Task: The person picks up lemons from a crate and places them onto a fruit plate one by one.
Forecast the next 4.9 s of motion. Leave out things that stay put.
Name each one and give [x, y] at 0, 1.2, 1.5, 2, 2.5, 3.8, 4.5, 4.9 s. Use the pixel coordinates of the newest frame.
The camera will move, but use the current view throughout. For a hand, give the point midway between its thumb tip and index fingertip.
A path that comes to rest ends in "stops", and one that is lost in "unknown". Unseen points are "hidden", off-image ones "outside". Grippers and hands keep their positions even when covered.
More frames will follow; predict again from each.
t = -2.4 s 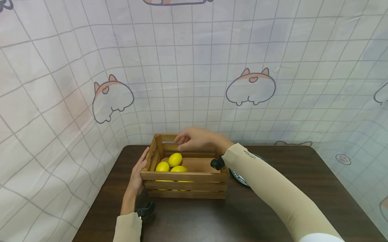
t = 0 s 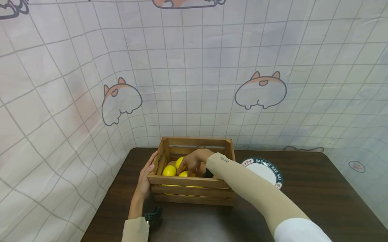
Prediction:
yellow lemon: [185, 175] [184, 172] [184, 168] [182, 157] [182, 150] [202, 123] [218, 130] [231, 139]
right hand: [183, 174] [181, 169] [180, 164] [181, 155] [181, 147] [202, 120] [218, 128] [230, 135]

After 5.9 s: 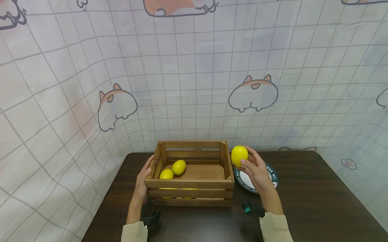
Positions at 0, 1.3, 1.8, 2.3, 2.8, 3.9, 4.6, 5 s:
yellow lemon: [239, 156] [244, 163] [243, 166] [243, 170] [243, 174] [242, 172] [243, 170] [246, 169]
right hand: [239, 152] [242, 159] [241, 163] [240, 167] [241, 170] [241, 168] [243, 168] [247, 165]

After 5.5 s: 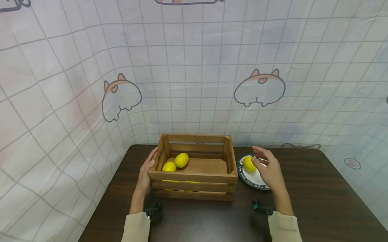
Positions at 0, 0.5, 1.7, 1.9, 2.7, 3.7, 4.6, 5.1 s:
right hand: [249, 151] [230, 155] [190, 158] [191, 160] [186, 168] [187, 169] [190, 175] [190, 177]

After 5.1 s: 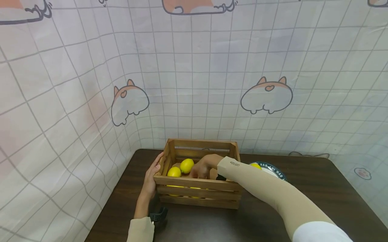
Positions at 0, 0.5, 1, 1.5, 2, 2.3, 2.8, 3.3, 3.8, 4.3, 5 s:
yellow lemon: hidden hidden [194, 179] [191, 169] [195, 163] [198, 163] [206, 159] [215, 157] [221, 154] [228, 154] [239, 152]
right hand: [195, 183] [195, 183] [193, 176] [190, 167] [194, 161] [196, 161] [205, 158] [213, 155] [219, 151] [226, 151] [237, 150]

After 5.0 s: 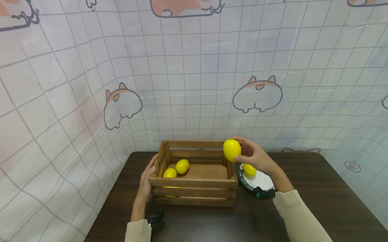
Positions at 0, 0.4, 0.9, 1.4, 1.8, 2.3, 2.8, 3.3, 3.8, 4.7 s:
yellow lemon: [232, 151] [240, 152] [249, 158] [255, 165] [259, 169] [262, 172] [259, 176] [254, 180] [248, 178] [251, 179]
right hand: [231, 148] [239, 149] [248, 155] [254, 162] [257, 165] [260, 168] [257, 172] [251, 176] stops

